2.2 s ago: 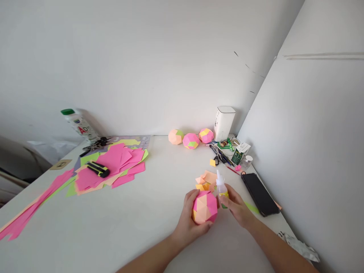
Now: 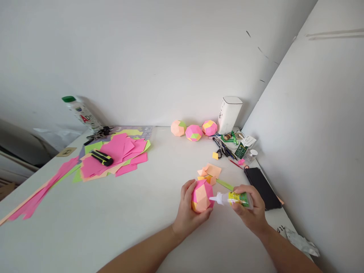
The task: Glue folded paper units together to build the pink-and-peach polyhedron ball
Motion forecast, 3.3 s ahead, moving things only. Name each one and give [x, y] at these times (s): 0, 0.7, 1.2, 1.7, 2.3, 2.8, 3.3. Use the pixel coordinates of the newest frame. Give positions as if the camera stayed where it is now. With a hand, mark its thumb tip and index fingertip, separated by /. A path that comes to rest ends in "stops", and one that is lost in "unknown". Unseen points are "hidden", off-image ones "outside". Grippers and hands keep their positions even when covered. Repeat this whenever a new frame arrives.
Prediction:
small glue bottle with yellow label: [234, 199] [234, 200] [235, 200] [235, 201] [235, 200] [235, 197] [238, 173]
right hand: [233, 201]/[236, 194] [233, 202]/[236, 195] [234, 202]/[236, 196] [234, 202]/[237, 196] [234, 201]/[237, 195] [235, 194]/[239, 192] [244, 171]/[239, 176]

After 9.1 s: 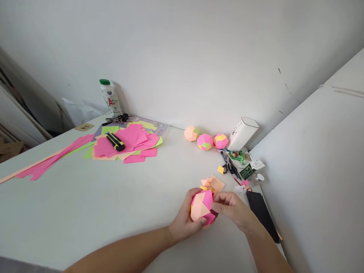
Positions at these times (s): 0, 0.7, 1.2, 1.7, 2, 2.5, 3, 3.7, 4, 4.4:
unfinished pink-and-peach paper ball: [203, 208] [203, 208] [203, 208] [203, 207] [203, 207] [203, 208] [202, 208] [203, 205] [203, 195] [196, 193]
left hand: [207, 219]/[204, 192] [207, 218]/[203, 191] [207, 218]/[204, 192] [208, 218]/[204, 192] [207, 218]/[203, 191] [206, 217]/[204, 191] [207, 218]/[204, 192] [208, 221]/[200, 189] [193, 190]/[204, 184] [187, 179]/[204, 184]
right hand: [210, 204]/[213, 211] [210, 204]/[213, 211] [209, 209]/[211, 214] [209, 203]/[213, 210] [208, 205]/[212, 211] [206, 205]/[211, 212] [206, 207]/[210, 213] [206, 213]/[206, 213] [201, 209]/[204, 213] [225, 207]/[219, 193]

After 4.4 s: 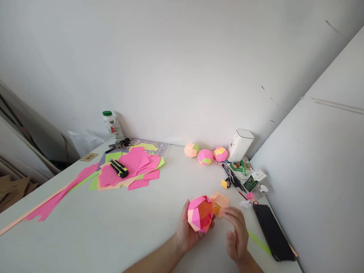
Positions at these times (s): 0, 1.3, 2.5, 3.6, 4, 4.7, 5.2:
unfinished pink-and-peach paper ball: [201, 214] [202, 213] [206, 211] [208, 214] [207, 215] [206, 216] [208, 218]
left hand: [190, 199]/[208, 203] [189, 202]/[213, 207] [199, 203]/[218, 210] [198, 203]/[219, 207] [196, 204]/[214, 206] [197, 208]/[211, 203] [200, 208]/[215, 213]
right hand: [230, 227]/[222, 213] [223, 217]/[218, 223] [218, 218]/[215, 207] [216, 225]/[218, 236] [215, 228]/[215, 239] [215, 226]/[216, 239] [224, 230]/[221, 239]

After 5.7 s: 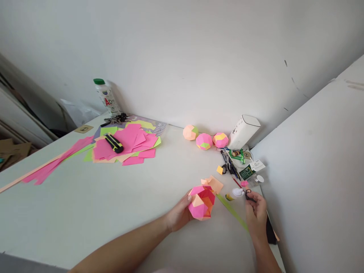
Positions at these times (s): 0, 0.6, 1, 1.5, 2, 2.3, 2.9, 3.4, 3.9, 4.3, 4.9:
unfinished pink-and-peach paper ball: [201, 202] [201, 204] [202, 208] [203, 210] [190, 191] [193, 193] [200, 203] [203, 212] [205, 217] stops
folded peach paper unit: hidden hidden hidden hidden [212, 196] [212, 196] [214, 201] [221, 212] [214, 220] stops
left hand: [193, 193]/[207, 190] [195, 198]/[203, 188] [197, 202]/[204, 190] [199, 204]/[206, 193] [183, 185]/[191, 178] [187, 187]/[195, 179] [192, 192]/[203, 187] [199, 208]/[204, 194] [202, 217]/[204, 197] stops
right hand: [247, 201]/[250, 194] [229, 199]/[231, 195] [229, 199]/[231, 197] [229, 199]/[231, 196] [232, 199]/[235, 200] [232, 203]/[232, 209] [217, 203]/[212, 197] [222, 214]/[223, 221] [216, 219]/[216, 227] stops

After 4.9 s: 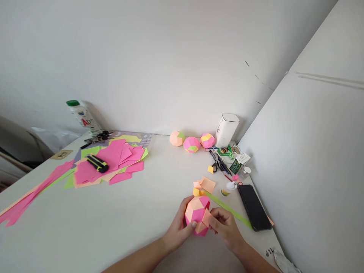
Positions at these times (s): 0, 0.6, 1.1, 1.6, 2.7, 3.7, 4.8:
unfinished pink-and-peach paper ball: [197, 215] [194, 210] [194, 210] [195, 212] [188, 205] [190, 209] [191, 209]
small glue bottle with yellow label: [229, 189] [229, 189] [229, 189] [229, 189] [220, 194] [211, 193] [209, 195]
folded peach paper unit: [207, 218] [215, 207] stops
left hand: [196, 220]/[196, 197] [188, 207]/[193, 194] [187, 206]/[193, 194] [188, 208]/[194, 196] [186, 202]/[188, 189] [189, 208]/[189, 191] [189, 208]/[190, 192]
right hand: [209, 217]/[212, 226] [216, 206]/[219, 215] [214, 204]/[218, 213] [227, 192]/[238, 184] [221, 192]/[222, 187] [208, 187]/[211, 183] [206, 190]/[208, 186]

